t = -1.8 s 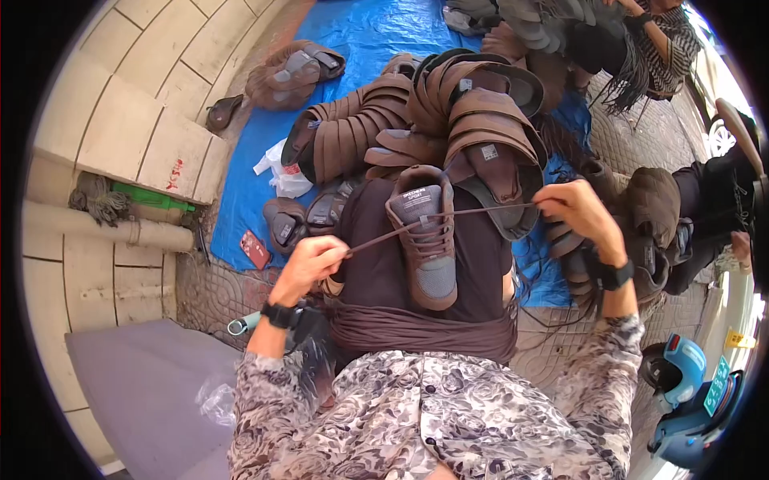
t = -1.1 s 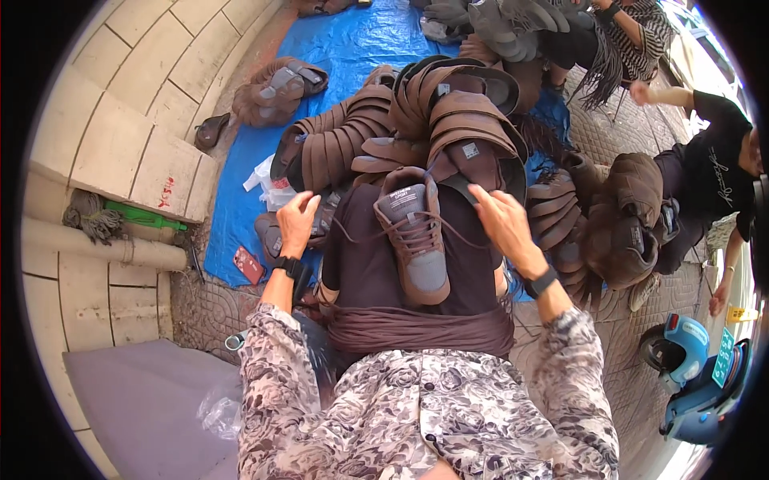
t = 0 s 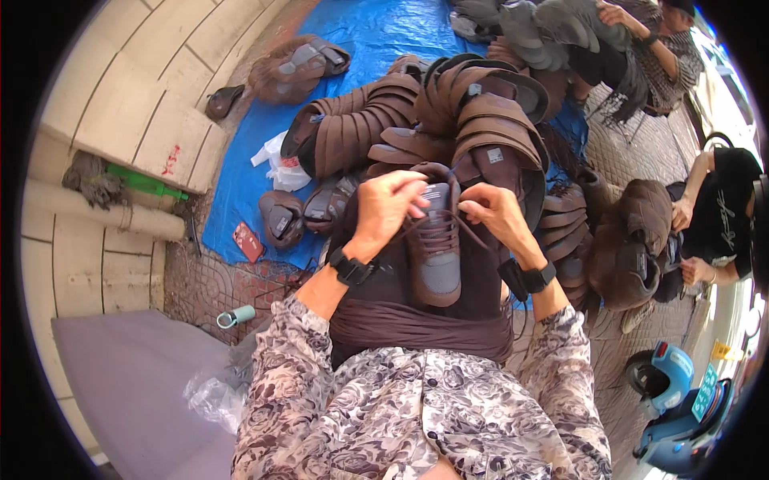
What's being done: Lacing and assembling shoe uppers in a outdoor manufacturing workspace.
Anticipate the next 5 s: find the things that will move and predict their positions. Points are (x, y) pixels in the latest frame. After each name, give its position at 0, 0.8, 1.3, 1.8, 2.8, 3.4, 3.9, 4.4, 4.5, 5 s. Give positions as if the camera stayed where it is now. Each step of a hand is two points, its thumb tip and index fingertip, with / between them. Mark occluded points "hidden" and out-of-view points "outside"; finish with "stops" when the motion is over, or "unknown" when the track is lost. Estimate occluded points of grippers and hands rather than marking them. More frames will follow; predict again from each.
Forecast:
brown shoelace: (437, 227) (409, 226) (421, 218) (439, 223) (448, 215) (443, 224) (424, 199) (416, 192) (417, 192) (419, 215)
left hand: (420, 184)/(425, 181) (404, 214)/(400, 213) (406, 215)/(400, 209) (396, 213)/(398, 214) (438, 207)/(438, 203) (439, 201)/(435, 197) (295, 158)/(294, 161) (380, 146)/(374, 139) (382, 150)/(374, 142) (386, 157)/(385, 145)
right hand: (463, 206)/(464, 200) (420, 231)/(405, 218) (421, 213)/(424, 213) (468, 185)/(454, 160) (471, 197)/(456, 175) (456, 205)/(452, 181) (459, 185)/(458, 177) (424, 166)/(419, 156) (412, 151)/(413, 147) (398, 162)/(393, 151)

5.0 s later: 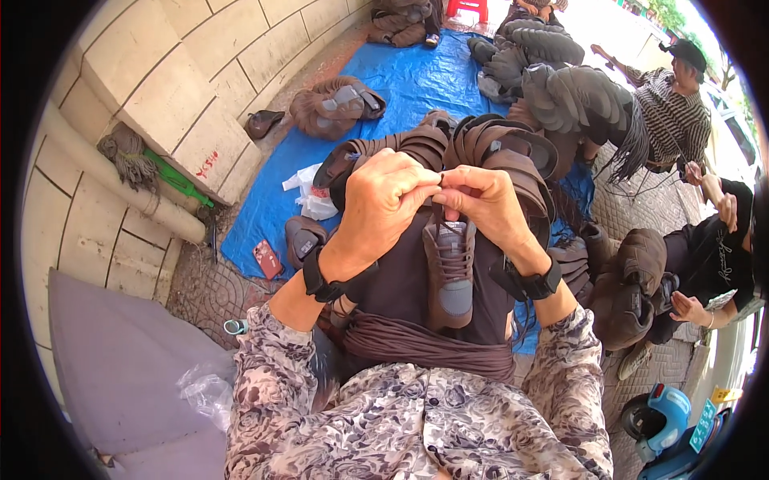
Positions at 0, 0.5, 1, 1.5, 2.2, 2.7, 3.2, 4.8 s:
brown shoelace: (449, 235) (454, 246) (467, 235) (466, 218) (461, 238) (456, 241) (456, 243) (456, 251)
left hand: (431, 186)/(433, 176) (436, 249)/(440, 227) (431, 242)/(445, 234) (454, 212)/(457, 207) (455, 230)/(461, 226) (453, 228)/(459, 223) (452, 232)/(456, 227) (451, 239)/(451, 230)
right hand: (437, 193)/(433, 185) (449, 186)/(448, 194) (474, 170)/(481, 172) (498, 180)/(499, 190) (472, 195)/(469, 200) (467, 220)/(458, 211) (461, 230)/(461, 224) (466, 222)/(463, 224)

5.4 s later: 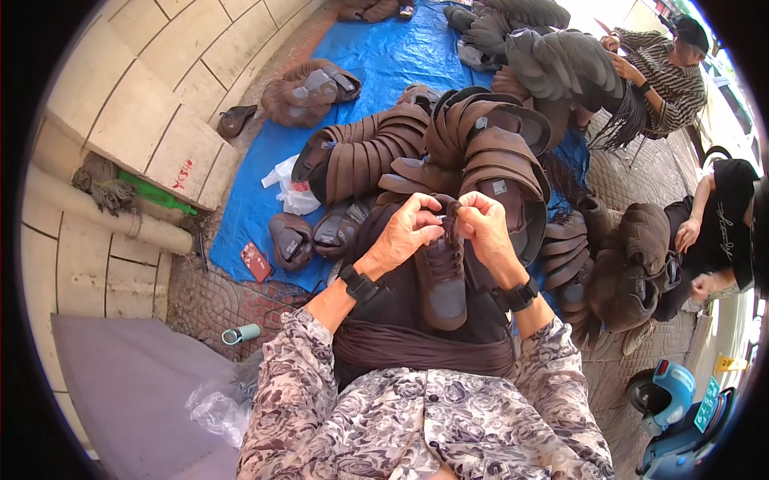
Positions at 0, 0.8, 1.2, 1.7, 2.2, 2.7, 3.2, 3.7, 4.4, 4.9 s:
brown and grey shoe upper: (441, 266) (436, 263) (442, 246) (461, 254) (491, 205) (490, 206) (500, 187) stops
brown and grey shoe upper: hidden hidden hidden hidden (436, 242) (430, 259) (435, 234) (449, 238) (453, 244) (474, 278)
stack of nested brown shoe uppers: (500, 154) (500, 154) (500, 154) (523, 162) (484, 147) (486, 154) (485, 140) stops
left hand: (440, 230)/(438, 212) (380, 202)/(373, 177) (385, 175)/(387, 162) (477, 190)/(496, 143) (436, 170)/(454, 130) (427, 234)/(427, 210) (414, 178)/(421, 181) (434, 184)/(439, 184) (426, 205)/(417, 198) (432, 187)/(429, 178)
right hand: (458, 207)/(460, 210) (485, 188)/(489, 178) (448, 190)/(455, 203) (474, 229)/(475, 232) (524, 224)/(520, 207) (485, 198)/(493, 203) (474, 222)/(487, 243) (479, 196)/(476, 213) (437, 214)/(437, 193) (426, 208)/(432, 192)

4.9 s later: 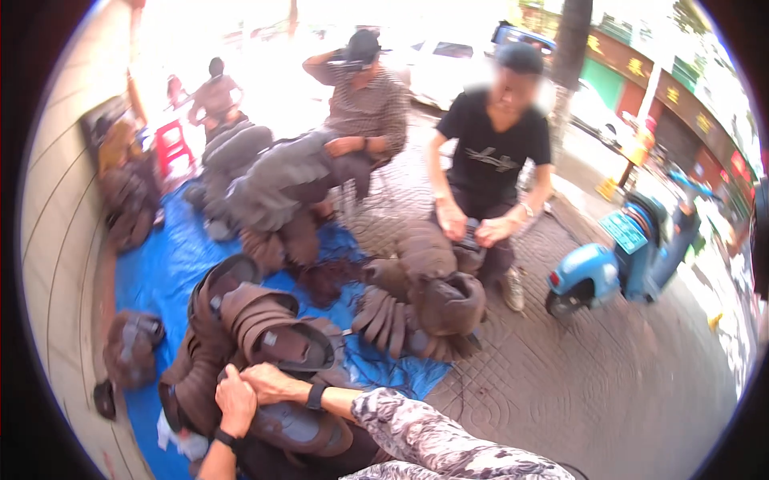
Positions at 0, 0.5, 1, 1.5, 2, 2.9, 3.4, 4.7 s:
brown and grey shoe upper: (300, 426) (294, 413) (299, 428) (297, 424) (301, 422) (294, 428) (294, 419) (279, 416)
left hand: (239, 382)/(233, 377) (249, 380)/(246, 371) (263, 404)/(246, 385) (265, 404)/(249, 384) (264, 403)/(259, 391) (272, 427)/(268, 415) (271, 428)/(265, 415) (311, 464)/(318, 463)
right hand: (250, 398)/(244, 384) (255, 372)/(253, 369) (254, 392)/(261, 385) (254, 388)/(253, 381) (260, 388)/(254, 381) (261, 395)/(253, 379) (364, 462)/(352, 452) (322, 465)/(311, 455)

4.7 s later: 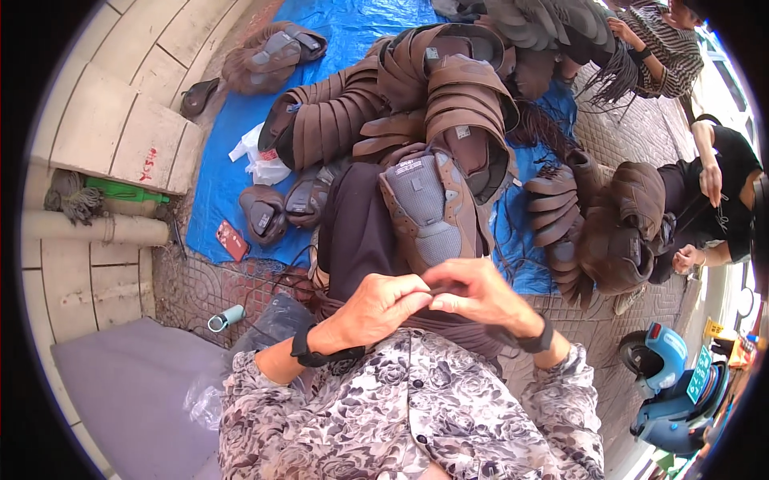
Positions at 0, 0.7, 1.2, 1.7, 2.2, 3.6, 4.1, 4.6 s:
brown shoelace: (430, 293) (463, 258) (441, 227) (434, 223) (438, 224) (428, 225) (414, 215) (420, 220)
left hand: (423, 295)/(428, 298) (451, 267)/(447, 265) (436, 237)/(433, 237) (421, 231)/(419, 231) (426, 235)/(430, 223) (423, 230)/(419, 226) (409, 222)/(405, 218) (417, 222)/(410, 221)
right hand: (432, 305)/(429, 284) (486, 218)/(487, 195) (455, 230)/(451, 221) (451, 227)/(453, 217) (448, 229)/(447, 219) (441, 224)/(444, 224) (426, 218)/(432, 210) (426, 218)/(431, 213)

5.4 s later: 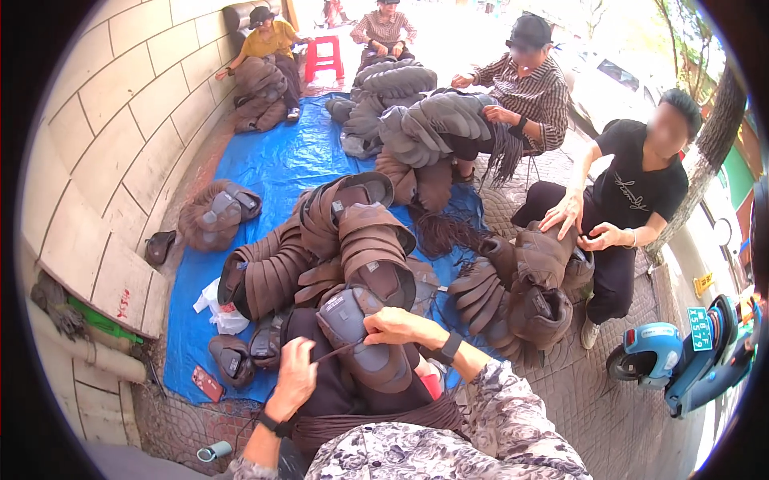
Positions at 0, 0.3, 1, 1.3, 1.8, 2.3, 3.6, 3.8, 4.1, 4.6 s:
brown shoelace: (342, 348) (363, 340) (364, 336) (366, 339) (363, 344) (367, 334) (372, 332) (362, 328) (359, 320) (365, 332)
left hand: (315, 365)/(313, 345) (341, 348)/(335, 349) (183, 422)/(183, 423) (178, 438)/(175, 435) (148, 460)/(141, 452) (250, 348)/(239, 327) (368, 325)/(365, 330) (354, 312)/(358, 315) (356, 313)/(358, 313) (360, 329)/(363, 323)
right hand: (367, 342)/(376, 333) (383, 336)/(386, 331) (569, 293)/(569, 293) (616, 284)/(617, 282) (650, 298)/(651, 289) (408, 312)/(405, 305) (377, 335)/(377, 331) (369, 337)/(365, 318) (376, 334)/(367, 319) (374, 336)/(377, 323)

